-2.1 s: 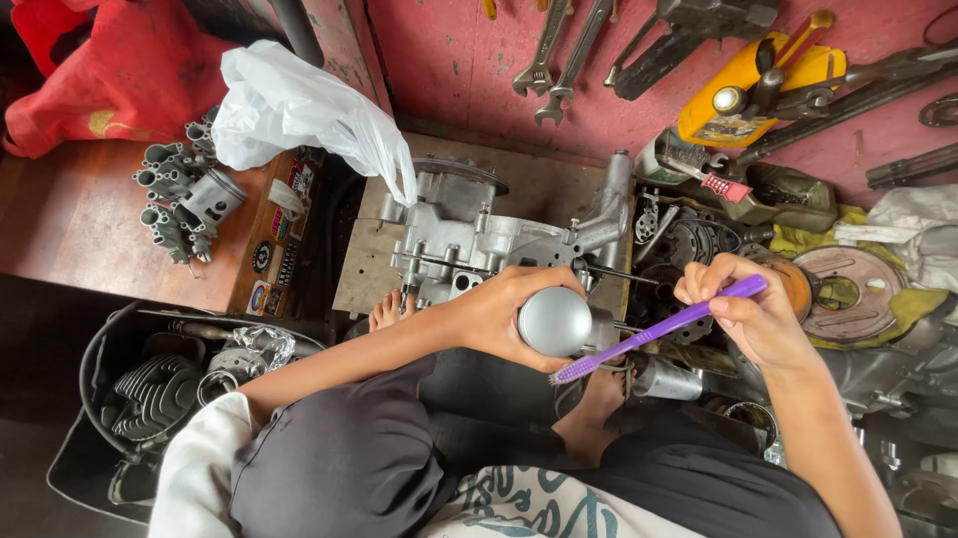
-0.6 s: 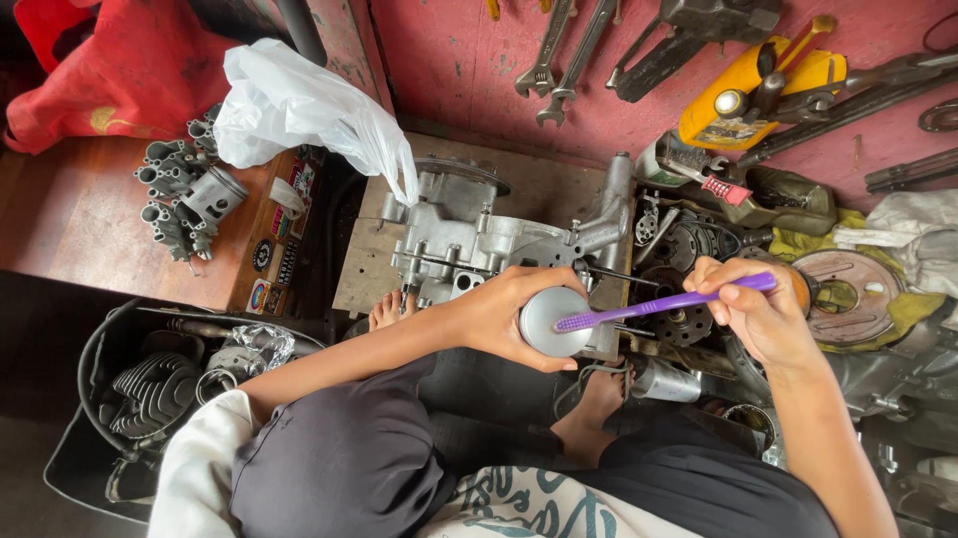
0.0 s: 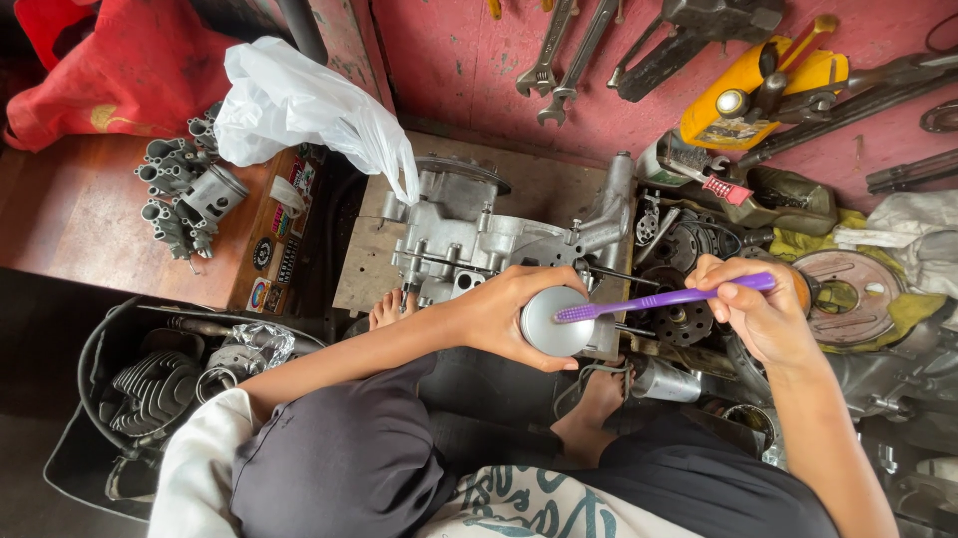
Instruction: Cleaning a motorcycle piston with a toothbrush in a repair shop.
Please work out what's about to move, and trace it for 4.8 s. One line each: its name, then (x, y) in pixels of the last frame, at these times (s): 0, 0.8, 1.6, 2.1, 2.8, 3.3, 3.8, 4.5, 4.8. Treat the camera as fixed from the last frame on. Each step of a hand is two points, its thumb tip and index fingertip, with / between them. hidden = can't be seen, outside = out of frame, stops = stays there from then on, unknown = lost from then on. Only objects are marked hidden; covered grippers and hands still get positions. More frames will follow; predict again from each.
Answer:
purple toothbrush: (665, 299) (669, 302) (670, 303) (656, 322) (683, 290) (676, 304) (665, 314) (685, 283) (665, 305)
right hand: (722, 289)/(703, 286) (727, 291)/(706, 290) (725, 292)/(707, 288) (708, 301)/(691, 306) (742, 278)/(728, 278) (732, 285)/(714, 286) (719, 293)/(700, 297) (744, 271)/(724, 272) (720, 288)/(701, 288)

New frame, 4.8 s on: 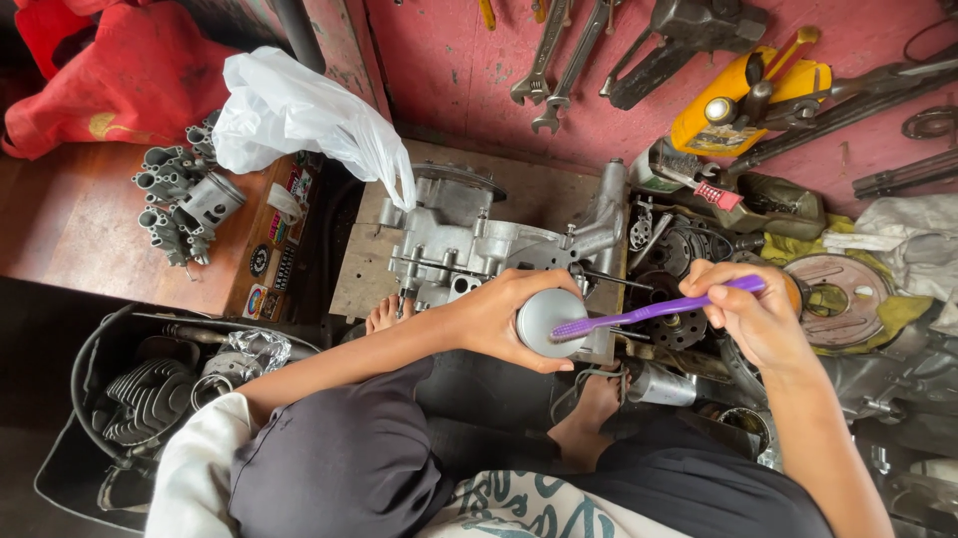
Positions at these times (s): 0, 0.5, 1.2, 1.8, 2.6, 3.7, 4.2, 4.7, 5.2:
right hand: (711, 291)/(693, 290) (724, 287)/(708, 285) (720, 295)/(702, 293) (721, 288)/(705, 286) (710, 297)/(691, 297) (725, 282)/(711, 281) (711, 298)/(692, 299) (718, 287)/(701, 289) (713, 293)/(696, 292)

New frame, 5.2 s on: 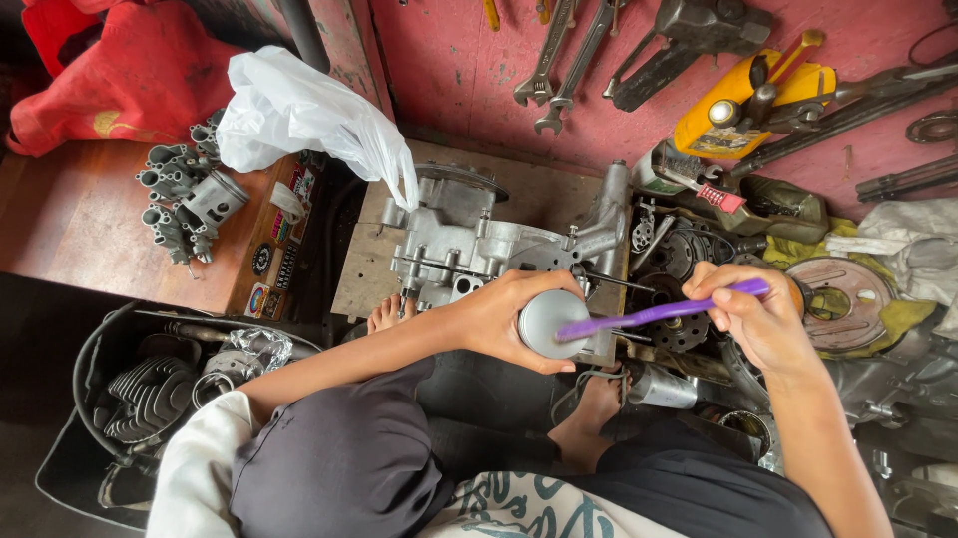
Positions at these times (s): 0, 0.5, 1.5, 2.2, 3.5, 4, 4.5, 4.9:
purple toothbrush: (663, 311) (663, 316) (673, 295) (668, 293) (654, 319) (657, 318) (676, 289) (667, 295)
right hand: (716, 296)/(699, 295) (715, 295)/(698, 296) (726, 283)/(712, 282) (723, 283)/(707, 280) (706, 303)/(685, 302) (708, 299)/(691, 297) (728, 280)/(712, 280) (720, 284)/(704, 282)

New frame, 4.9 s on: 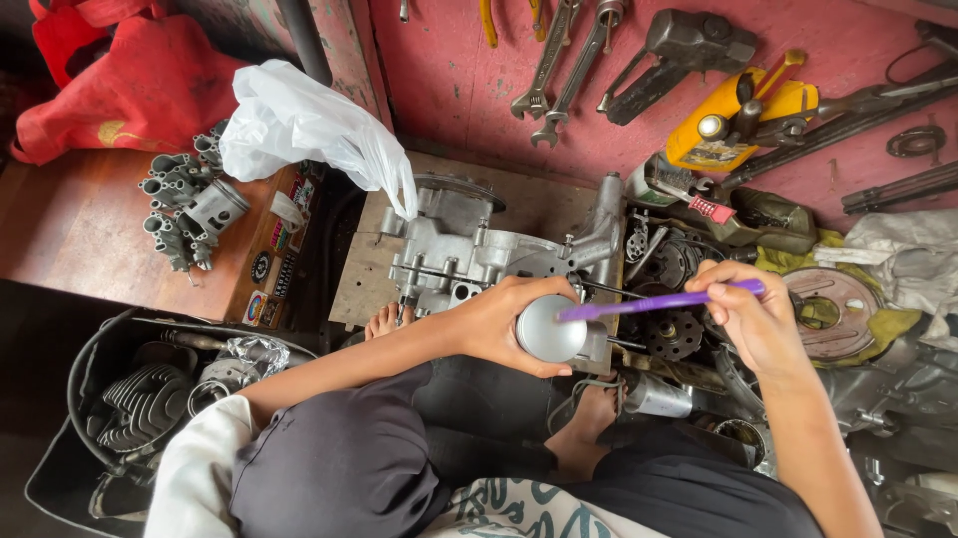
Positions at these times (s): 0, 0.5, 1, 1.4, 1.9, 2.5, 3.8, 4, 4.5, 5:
purple toothbrush: (660, 302) (665, 302) (661, 318) (659, 311) (647, 328) (661, 297) (664, 297) (644, 329) (645, 331) (682, 311)
right hand: (712, 291)/(696, 288) (715, 291)/(699, 289) (711, 302)/(696, 300) (709, 298)/(695, 295) (695, 306)/(678, 309) (708, 287)/(693, 287) (716, 287)/(699, 287) (690, 307)/(673, 310) (690, 308)/(675, 308) (754, 290)/(731, 300)

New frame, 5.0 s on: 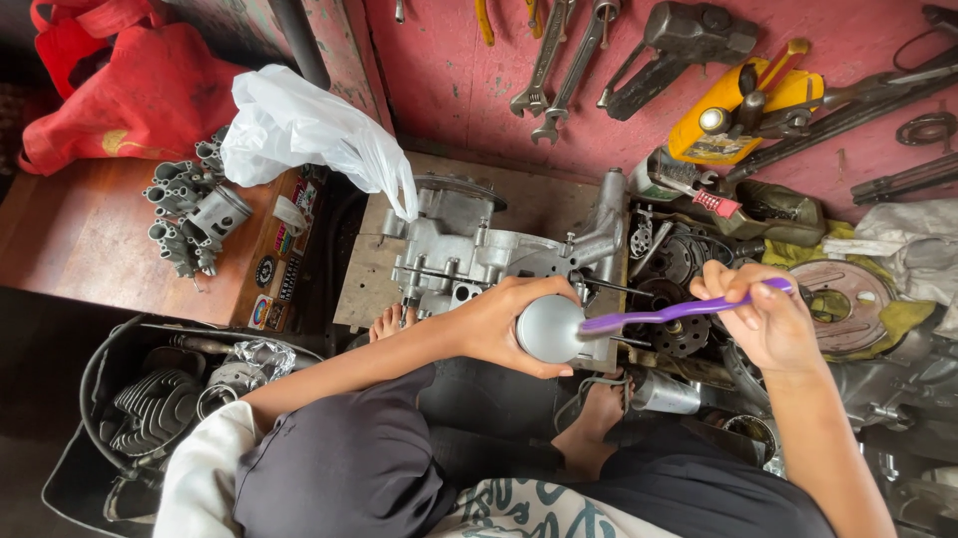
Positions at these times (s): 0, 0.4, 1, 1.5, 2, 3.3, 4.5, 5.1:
purple toothbrush: (684, 309) (647, 322) (636, 311) (653, 329) (683, 330) (639, 324) (644, 306) (647, 331)
right hand: (757, 287)/(734, 298) (695, 304)/(674, 301) (701, 300)/(692, 331) (726, 305)/(725, 347) (735, 295)/(741, 339) (697, 300)/(665, 304) (718, 289)/(701, 286) (707, 297)/(688, 304)

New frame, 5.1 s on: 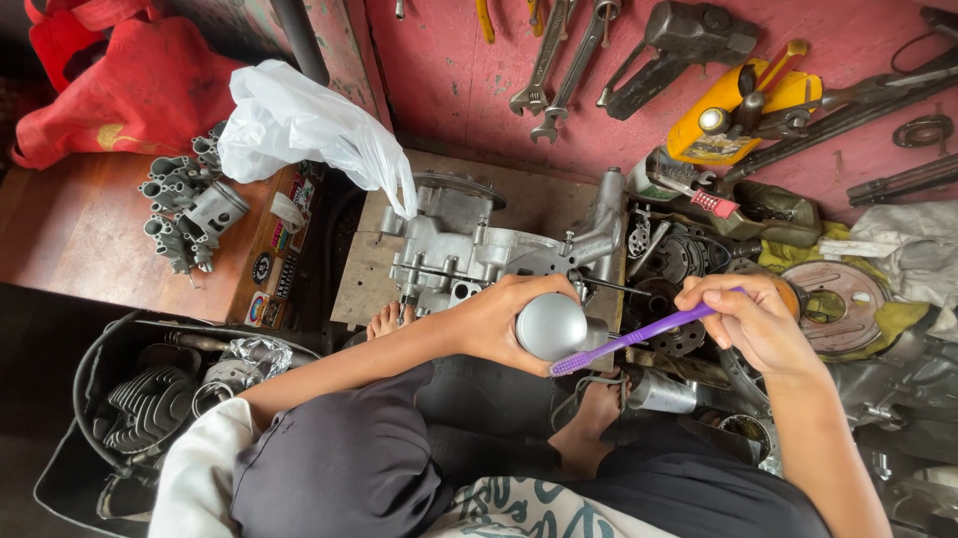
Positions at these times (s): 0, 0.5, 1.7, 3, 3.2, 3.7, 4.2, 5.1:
left hand: (554, 373)/(576, 312) (554, 373)/(575, 311) (559, 388)/(575, 315) (546, 409)/(577, 314) (548, 408)/(578, 314) (547, 409)/(577, 314) (553, 395)/(576, 314) (553, 387)/(574, 311)
right hand: (707, 296)/(688, 303) (709, 299)/(691, 304) (700, 298)/(682, 304) (691, 303)/(671, 313) (691, 302)/(669, 314) (692, 299)/(673, 308) stops

